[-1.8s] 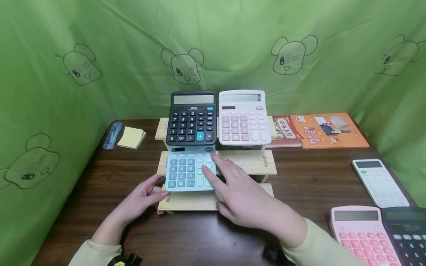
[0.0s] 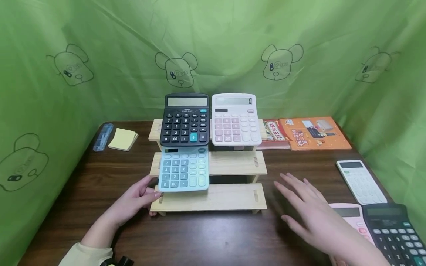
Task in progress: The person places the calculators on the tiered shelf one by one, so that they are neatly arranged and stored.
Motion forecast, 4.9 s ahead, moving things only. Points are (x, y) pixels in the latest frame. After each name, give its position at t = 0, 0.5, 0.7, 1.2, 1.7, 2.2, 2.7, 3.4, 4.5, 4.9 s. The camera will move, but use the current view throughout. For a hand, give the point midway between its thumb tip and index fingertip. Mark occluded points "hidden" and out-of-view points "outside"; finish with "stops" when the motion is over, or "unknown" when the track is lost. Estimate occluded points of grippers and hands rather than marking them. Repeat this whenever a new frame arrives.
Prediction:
pink calculator: (355, 236) (355, 236) (355, 236) (347, 234) (337, 226) (333, 223) (312, 211) (284, 186) (254, 177) (251, 178)
right hand: (277, 200) (310, 213) (323, 222) (323, 229) (314, 222) (311, 216) (295, 207) (267, 190) (237, 191) (237, 197)

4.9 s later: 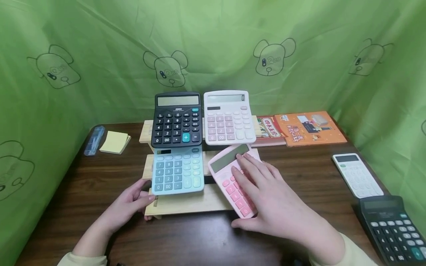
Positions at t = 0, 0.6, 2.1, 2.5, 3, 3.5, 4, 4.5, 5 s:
pink calculator: (244, 178) (235, 177) (227, 163) stops
right hand: (232, 197) (235, 191) (230, 178) (231, 174) (230, 174) (238, 176) (304, 139) (333, 149) (336, 160)

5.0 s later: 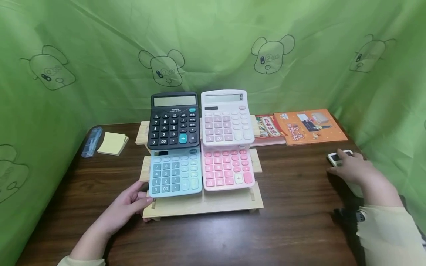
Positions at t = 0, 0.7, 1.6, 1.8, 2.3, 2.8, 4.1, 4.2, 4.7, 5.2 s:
small white calculator: (351, 174) (319, 169) (298, 177) (293, 183) (280, 206) (268, 215) (237, 216) (234, 216) (217, 217) (207, 213)
right hand: (336, 159) (314, 160) (288, 173) (281, 180) (273, 212) (259, 221) (226, 215) (225, 219) (225, 225) (218, 229)

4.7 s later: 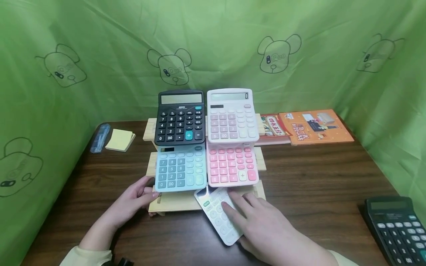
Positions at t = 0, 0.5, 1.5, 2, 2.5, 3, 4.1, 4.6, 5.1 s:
small white calculator: (221, 213) (211, 209) (188, 202) stops
right hand: (229, 221) (221, 225) (198, 218) (197, 218) (197, 221) (199, 225) (271, 216) (325, 202) (373, 207)

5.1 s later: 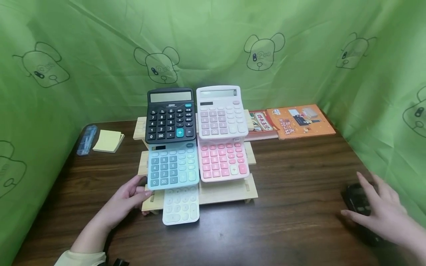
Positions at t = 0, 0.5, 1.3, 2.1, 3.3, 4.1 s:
black calculator: (376, 212) (375, 211) (368, 207) (328, 201) (266, 211) (247, 212)
right hand: (354, 193) (359, 196) (353, 191) (310, 190) (248, 213) (230, 218)

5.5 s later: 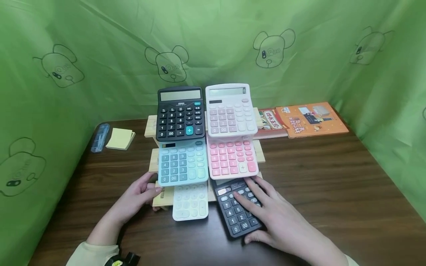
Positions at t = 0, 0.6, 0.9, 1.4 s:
black calculator: (240, 203) (236, 198) (235, 193) (233, 191)
right hand: (238, 218) (237, 213) (236, 210) (236, 207)

